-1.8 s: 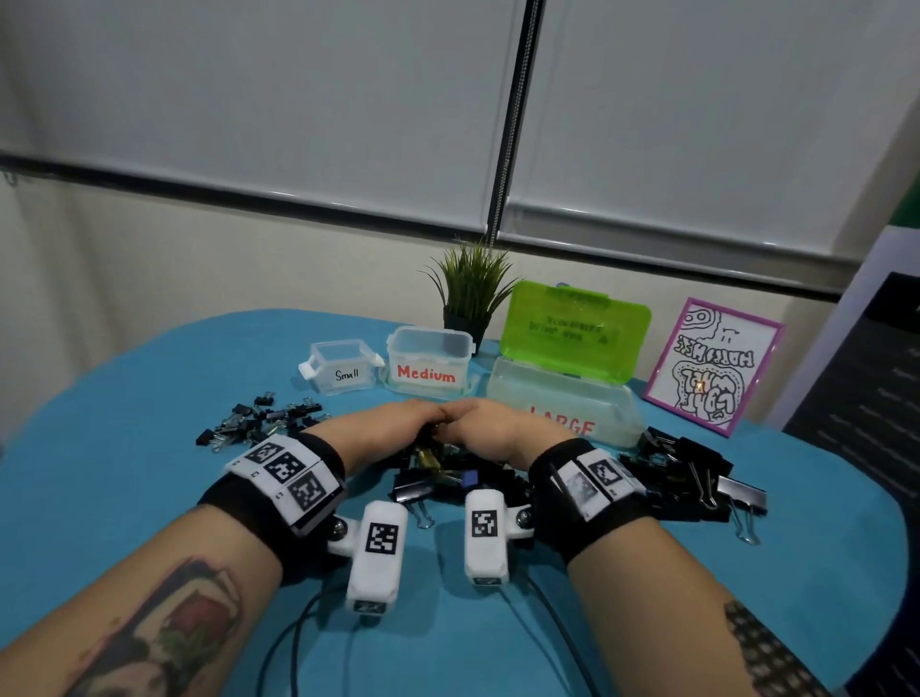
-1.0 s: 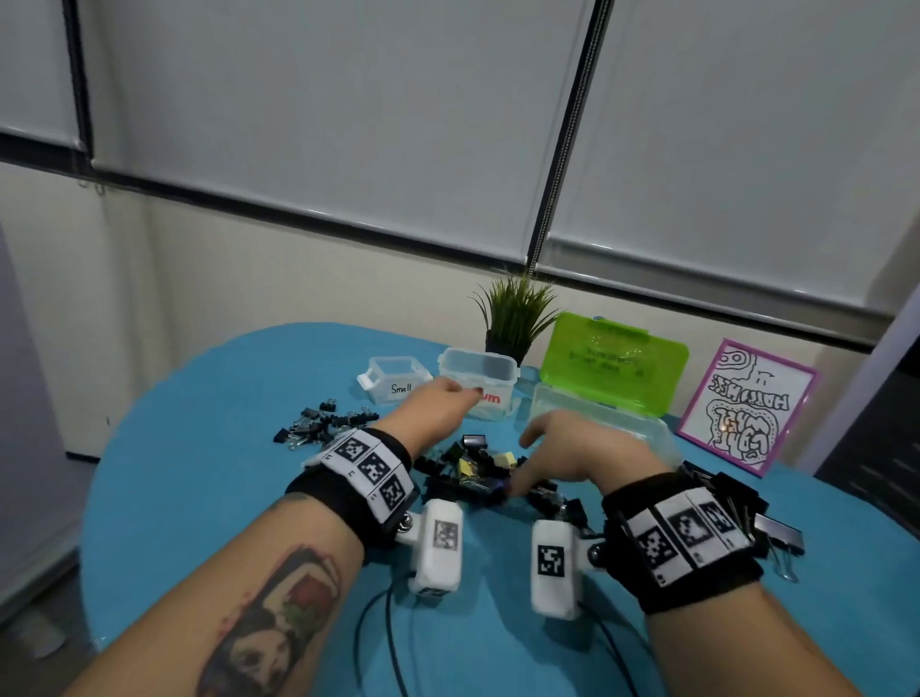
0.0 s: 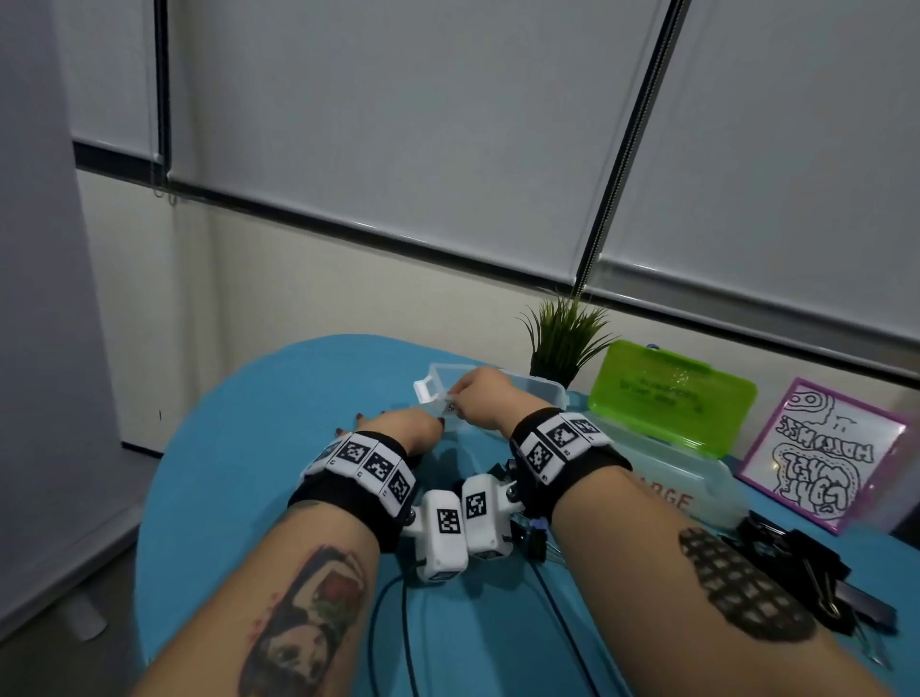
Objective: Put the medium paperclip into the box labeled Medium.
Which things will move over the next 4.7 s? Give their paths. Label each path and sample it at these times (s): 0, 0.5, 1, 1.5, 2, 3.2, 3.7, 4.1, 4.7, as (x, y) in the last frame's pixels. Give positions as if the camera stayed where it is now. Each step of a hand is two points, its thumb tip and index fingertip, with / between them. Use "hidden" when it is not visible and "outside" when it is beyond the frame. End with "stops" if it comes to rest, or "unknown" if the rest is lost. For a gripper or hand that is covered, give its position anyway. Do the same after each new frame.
clear plastic box labeled Small: (446, 388) (441, 394) (418, 406) (371, 414) (345, 411) (362, 414) (376, 421) (390, 428) (380, 420)
left hand: (440, 419)/(414, 431) (385, 377)/(359, 405) (398, 370)/(421, 426) (356, 405)/(358, 412) (346, 394)/(337, 402) (364, 395)/(352, 407) (391, 400)/(369, 416) (404, 400)/(388, 423) (392, 395)/(375, 413)
right hand: (460, 400)/(451, 399) (460, 413)/(439, 410) (434, 431)/(421, 422) (424, 436)/(423, 402) (412, 475)/(403, 451) (424, 472)/(426, 470) (434, 437)/(436, 431) (425, 409)/(426, 406) (461, 508)/(458, 475)

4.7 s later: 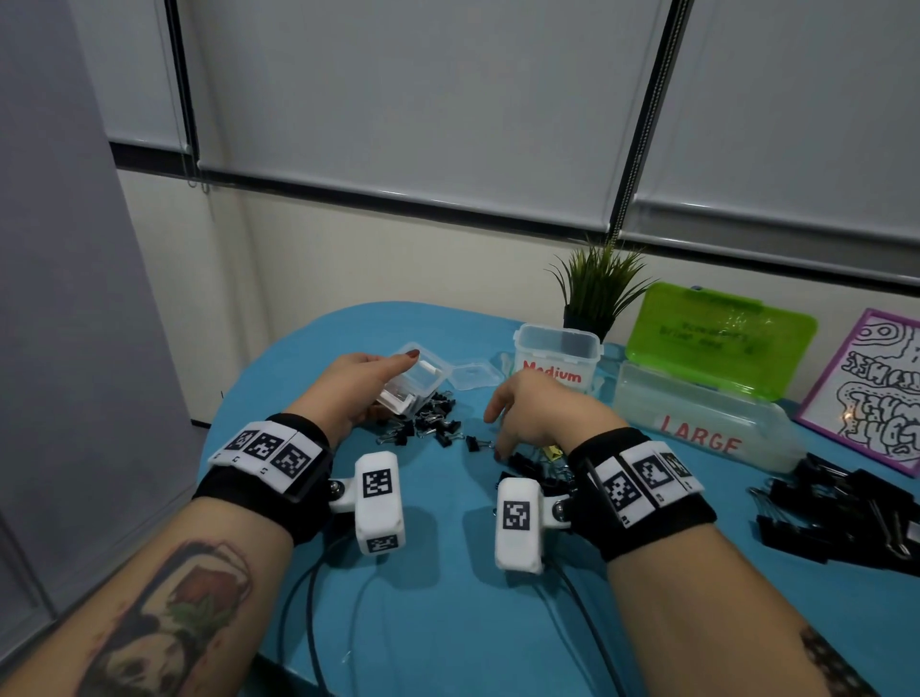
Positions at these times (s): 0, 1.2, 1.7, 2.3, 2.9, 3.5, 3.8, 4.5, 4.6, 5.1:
clear plastic box labeled Small: (411, 379) (406, 373) (408, 372) (413, 379) (429, 383) (484, 387) (480, 388) (460, 404) (450, 408) (415, 377)
left hand: (418, 352)/(403, 372) (408, 340)/(397, 365) (407, 342)/(396, 365) (415, 349)/(403, 372) (430, 344)/(424, 373) (433, 451)/(408, 393) (420, 440)/(415, 414) (427, 363)/(420, 359) (443, 369)/(441, 362) (438, 349)/(421, 345)
right hand: (492, 458)/(489, 427) (432, 439)/(455, 428) (449, 432)/(465, 422) (473, 410)/(484, 405) (466, 355)/(478, 355) (509, 361)/(513, 384) (502, 363)/(511, 383) (466, 361)/(482, 388) (459, 361)/(472, 388) (447, 343)/(443, 369)

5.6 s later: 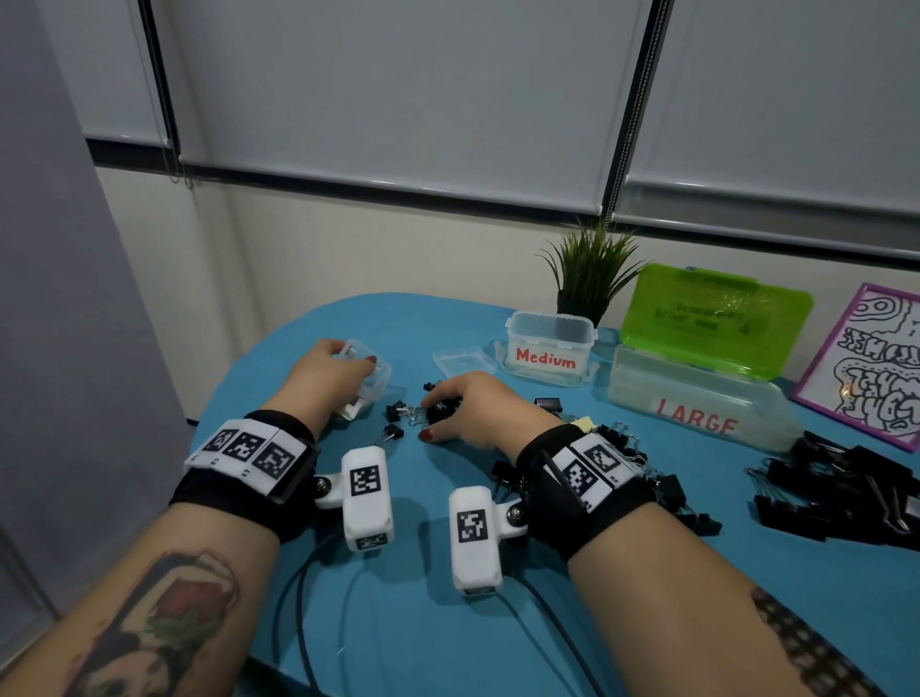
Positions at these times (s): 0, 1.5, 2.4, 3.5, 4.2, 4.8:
clear plastic box labeled Small: (364, 377) (365, 366) (380, 378) (381, 379) (388, 384) (392, 392)
left hand: (369, 353)/(351, 348) (336, 318)/(349, 358) (357, 329)/(363, 364) (360, 325)/(369, 369) (369, 332)/(373, 371) (381, 332)/(392, 366)
right hand: (421, 433)/(424, 401) (469, 378)/(442, 353) (438, 428)/(424, 401) (417, 437)/(404, 407) (445, 405)/(434, 397) (438, 352)/(404, 344)

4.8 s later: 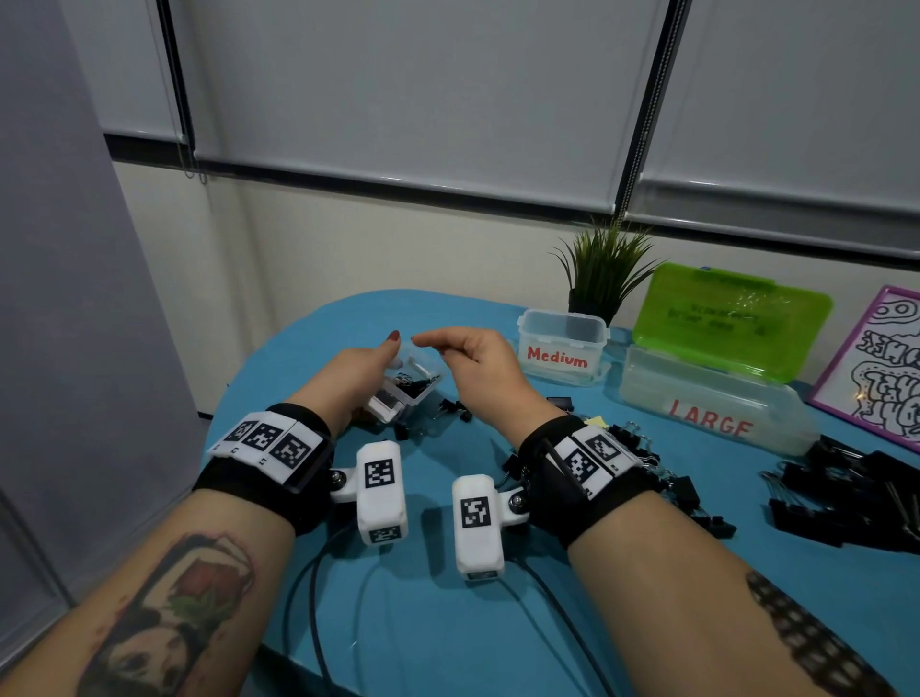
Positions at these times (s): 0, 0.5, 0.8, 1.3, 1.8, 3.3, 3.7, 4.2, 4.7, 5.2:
clear plastic box labeled Small: (404, 388) (374, 347) (369, 345) (369, 345) (391, 365) (396, 380) (413, 396) (410, 386) stops
bunch of small black binder clips: (451, 410) (451, 410) (451, 410) (446, 417) (442, 422) (465, 419) (432, 361) (409, 388) stops
left hand: (394, 328)/(405, 362) (343, 307)/(364, 335) (338, 309)/(362, 330) (338, 310)/(360, 330) (370, 322)/(387, 351) (389, 333)/(391, 366) (413, 338)/(414, 376) (405, 332)/(411, 370) stops
right hand: (450, 349)/(417, 340) (486, 392)/(448, 386) (392, 442)/(376, 402) (392, 452)/(377, 439) (436, 419)/(419, 411) (452, 404)/(461, 390) (441, 366)/(447, 352) (448, 412)/(484, 396) (449, 464)/(457, 434) (443, 453)/(451, 431)

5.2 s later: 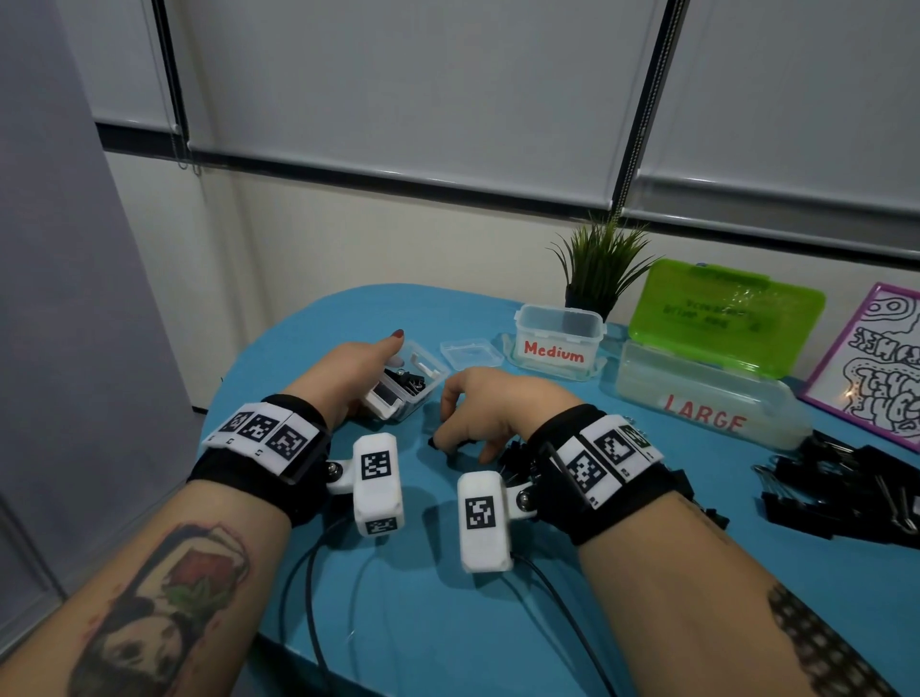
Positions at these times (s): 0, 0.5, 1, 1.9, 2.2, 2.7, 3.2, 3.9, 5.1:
clear plastic box labeled Small: (405, 379) (407, 380) (406, 380) (419, 390) (424, 398) (429, 402) (422, 388) (423, 387) (417, 394)
small clear plastic lid: (471, 355) (471, 355) (471, 355) (471, 355) (471, 355) (471, 355) (471, 355) (456, 309) (436, 353)
bunch of small black binder clips: (407, 381) (408, 381) (409, 381) (423, 382) (426, 387) (428, 393) (422, 381) stops
left hand: (400, 327)/(405, 362) (405, 327)/(409, 365) (404, 328)/(407, 365) (423, 327)/(420, 365) (436, 353)/(404, 359) (422, 353)/(389, 372) (394, 352)/(378, 343) (400, 346)/(391, 351) (383, 333)/(397, 348)
right hand: (440, 447)/(447, 425) (443, 444)/(453, 431) (473, 377)/(462, 371) (448, 343)/(448, 336) (445, 375)/(464, 381) (440, 374)/(465, 403) (478, 379)/(448, 351) (481, 313)/(475, 316) (464, 365)/(458, 370)

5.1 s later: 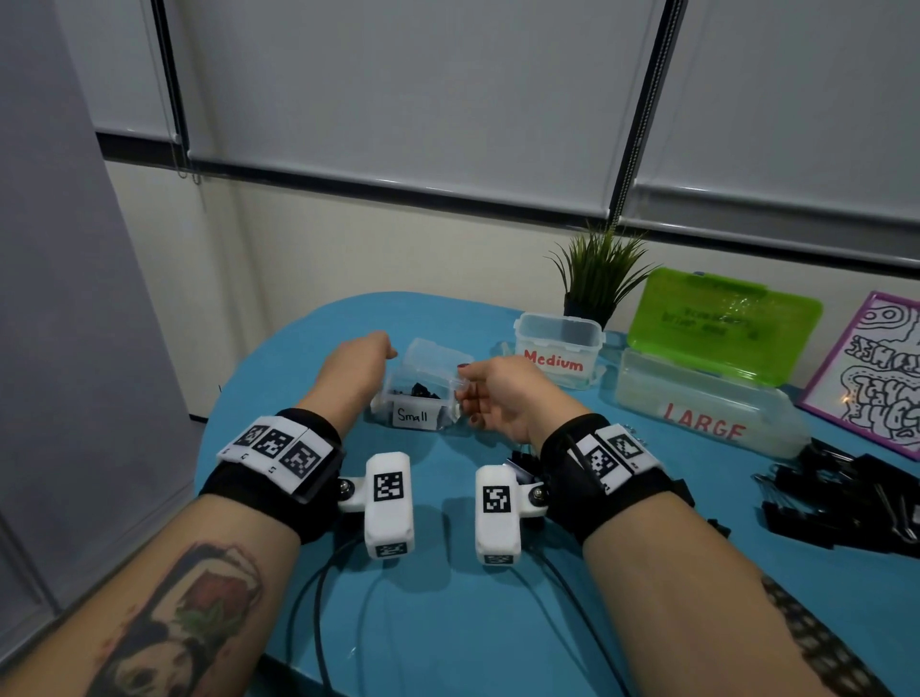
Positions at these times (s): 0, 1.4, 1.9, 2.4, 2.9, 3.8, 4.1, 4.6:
clear plastic box labeled Small: (417, 404) (425, 402) (427, 401) (435, 399) (430, 379) (445, 353) stops
small clear plastic lid: (437, 364) (428, 378) (428, 377) (433, 376) (434, 358) (446, 338) stops
bunch of small black binder clips: (418, 394) (425, 395) (425, 393) (433, 391) (438, 377) (445, 355) stops
left hand: (383, 343)/(397, 357) (417, 369)/(385, 384) (417, 364)/(385, 385) (412, 342)/(389, 367) (420, 361)/(413, 345) (439, 378)/(440, 378) (551, 447)/(511, 417) (570, 492)/(536, 447)
right hand: (464, 375)/(458, 379) (444, 376)/(460, 409) (444, 375)/(471, 391) (443, 365)/(464, 365) (434, 399)/(440, 364) (591, 371)/(566, 370) (625, 436)/(616, 416) (617, 462)/(597, 438)

